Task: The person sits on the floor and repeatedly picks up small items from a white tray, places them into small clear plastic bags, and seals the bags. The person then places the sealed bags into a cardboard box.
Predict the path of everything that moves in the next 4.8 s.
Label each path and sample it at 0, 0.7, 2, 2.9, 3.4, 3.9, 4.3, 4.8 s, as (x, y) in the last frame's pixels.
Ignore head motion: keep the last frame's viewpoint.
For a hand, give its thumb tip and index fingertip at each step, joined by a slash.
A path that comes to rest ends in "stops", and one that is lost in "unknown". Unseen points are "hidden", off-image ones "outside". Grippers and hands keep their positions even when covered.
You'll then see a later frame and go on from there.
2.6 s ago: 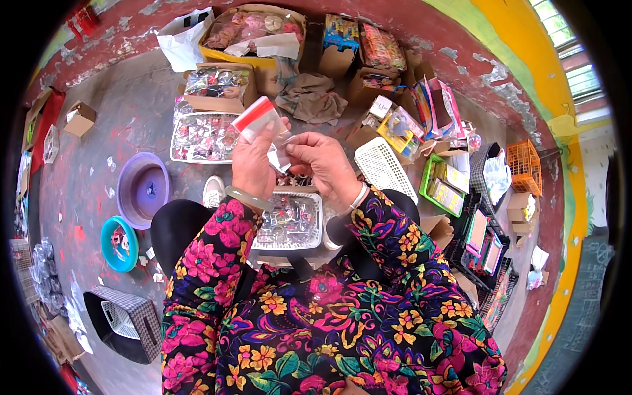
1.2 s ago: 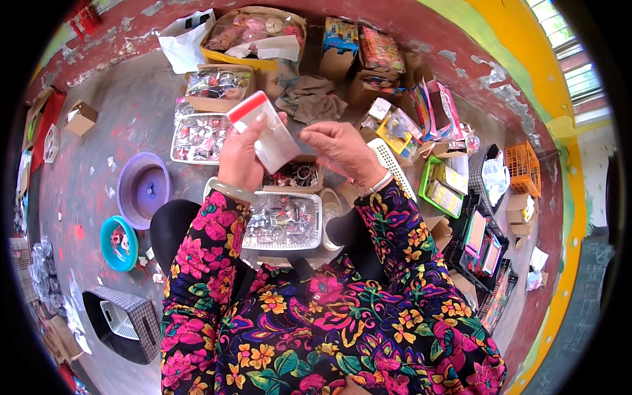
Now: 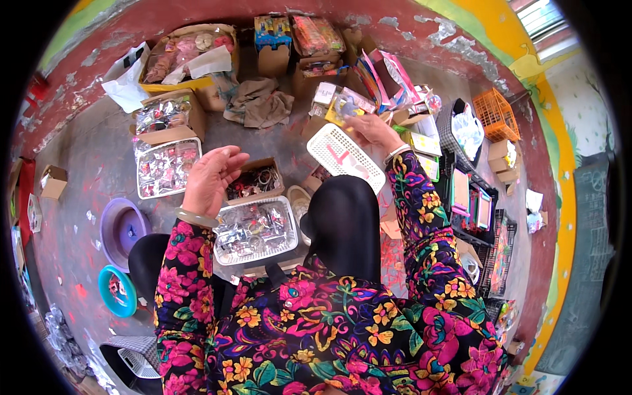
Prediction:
small clear self-seal plastic bag: hidden (218, 147) (238, 155) (245, 158) (242, 162) (238, 160) (235, 160) (233, 160)
red peel-off strip: hidden (202, 131) (233, 142) (235, 144) (236, 145) (232, 140) (230, 141) (228, 143)
left hand: (225, 150)/(236, 149) (201, 144)/(210, 138) (229, 168)/(228, 144) (231, 166)/(233, 149) (234, 161)/(240, 159) (228, 158)/(232, 159) stops
right hand: (350, 126)/(348, 130) (237, 147)/(236, 144) (243, 140)/(239, 149) (247, 147)/(249, 154) (244, 153)/(242, 154) (245, 155)/(246, 156) (245, 146)/(244, 133) (239, 157)/(232, 144)

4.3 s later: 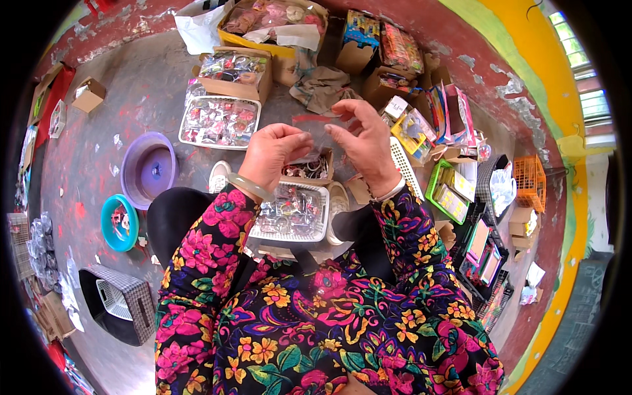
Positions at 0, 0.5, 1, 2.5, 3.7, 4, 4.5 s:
red peel-off strip: (312, 118) (312, 120) hidden (316, 122) (330, 132) (329, 131) (327, 119)
left hand: (304, 134)/(306, 134) (305, 135)/(307, 138) (307, 138)/(312, 136) (304, 138)/(313, 131) (314, 154)/(315, 138) (312, 151)/(314, 138) (310, 141)/(318, 130)
right hand: (329, 130)/(333, 117) (324, 138)/(324, 123) (321, 142)/(321, 138) (316, 142)/(317, 135) (316, 152)/(314, 154) (313, 152)/(313, 150) (318, 141)/(311, 134)

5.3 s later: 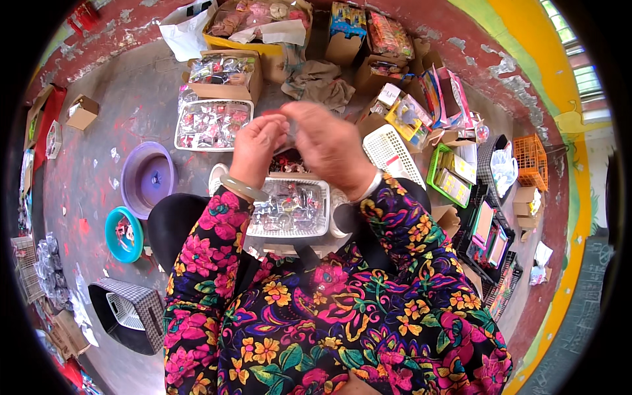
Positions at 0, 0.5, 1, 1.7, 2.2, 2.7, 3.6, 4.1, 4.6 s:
small clear self-seal plastic bag: (282, 132) (256, 129) (257, 133) (252, 121) (273, 121) (282, 128) (306, 151) stops
beige hair tie with beads: hidden hidden hidden (289, 143) (303, 120) (346, 103) (303, 140) (308, 131) (307, 136)
red peel-off strip: (274, 113) (237, 117) (233, 134) (236, 110) (265, 108) (278, 113) (288, 121) (294, 126) (296, 129)
left hand: (275, 120)/(284, 119) (233, 122)/(250, 110) (232, 135)/(249, 121) (230, 118)/(244, 108) (258, 116)/(270, 112) (273, 120)/(286, 119) (304, 149)/(309, 140) (303, 146)/(307, 142) (307, 152)/(311, 141)
right hand: (302, 128)/(293, 108) (308, 143)/(305, 143) (302, 174)/(304, 171) (299, 136)/(296, 132) (313, 105)/(310, 101) (354, 87)/(340, 82) (312, 132)/(307, 124) (326, 126)/(318, 112) (325, 123)/(315, 118)

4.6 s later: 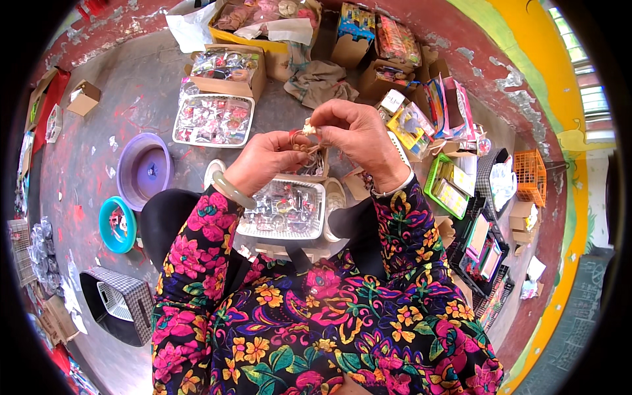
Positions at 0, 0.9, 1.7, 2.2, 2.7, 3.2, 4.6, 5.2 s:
small clear self-seal plastic bag: (307, 152) (307, 153) (309, 168) (305, 155) (298, 147) (293, 135) (292, 131) (294, 129)
beige hair tie with beads: (306, 140) (307, 145) (308, 164) (304, 157) (297, 156) (292, 144) stops
red peel-off strip: (295, 131) (297, 134) (297, 134) (297, 133) (302, 125) (291, 110) (292, 100) (296, 99)
left hand: (305, 156)/(310, 145) (304, 158)/(309, 146) (309, 167)/(315, 157) (306, 149)/(311, 142) (297, 140)/(304, 135) (282, 121)/(297, 119) (242, 96)/(276, 101) (280, 120)/(288, 115)
right hand: (325, 128)/(316, 123) (325, 137)/(315, 130) (316, 156)/(312, 152) (315, 139)/(309, 137) (319, 123)/(312, 116) (307, 124)/(305, 127) (313, 116)/(306, 118) (316, 109)/(309, 111)

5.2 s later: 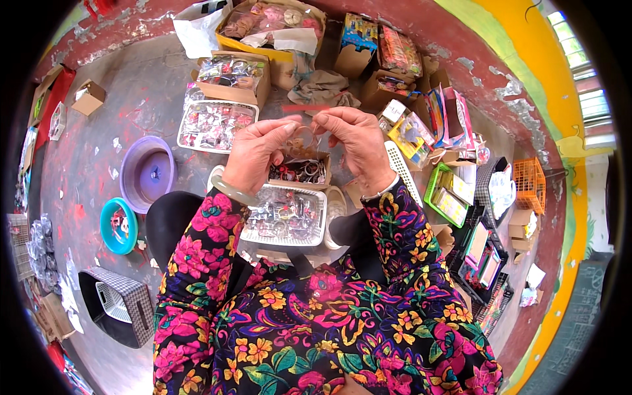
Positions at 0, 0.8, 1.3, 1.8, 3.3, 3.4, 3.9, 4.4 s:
small clear self-seal plastic bag: (301, 136) (296, 139) (296, 144) (298, 148) (306, 146) (304, 148) (310, 153) (317, 149)
beige hair tie with beads: (300, 147) (296, 150) hidden hidden hidden hidden hidden (314, 152)
red peel-off strip: (304, 108) (299, 113) (296, 119) (298, 125) (307, 129) (305, 131) (331, 139) (356, 146)
left hand: (288, 127)/(296, 123) (279, 124)/(292, 121) (291, 129)/(301, 121) (296, 137)/(305, 127) (295, 145)/(303, 135) (296, 146)/(303, 136) (307, 141)/(311, 135) (313, 137)/(321, 137)
right hand: (323, 117)/(316, 119) (337, 107)/(333, 104) (303, 136)/(301, 122) (305, 139)/(305, 127) (307, 138)/(308, 129) (308, 139)/(308, 132) (318, 135)/(322, 134) (375, 144)/(370, 144)

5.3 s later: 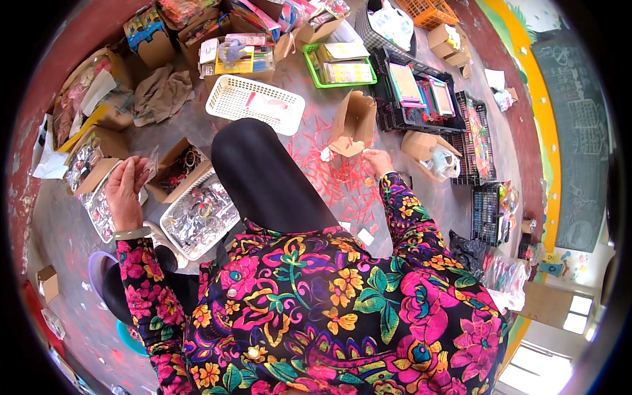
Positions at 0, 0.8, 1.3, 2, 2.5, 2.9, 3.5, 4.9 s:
small clear self-seal plastic bag: (147, 166) (151, 168) (151, 166) (147, 171) (121, 171) (126, 166) (131, 169) (132, 174)
beige hair tie with beads: (145, 171) (149, 173) (148, 171) (136, 173) (126, 174) (131, 171) (135, 174) (137, 179)
left hand: (128, 166)/(135, 159) (131, 165)/(138, 158) (132, 164)/(139, 157) (120, 161)/(129, 153) (96, 176)/(103, 167) (110, 168)/(113, 158) (109, 168)/(115, 158) (103, 176)/(108, 163)
right hand: (361, 157)/(362, 156) (373, 155)/(364, 158) (368, 184)/(364, 184) (260, 83)/(255, 87) (116, 153)/(116, 153) (120, 143)/(121, 145) (122, 147)/(121, 149) (130, 147)/(123, 155)

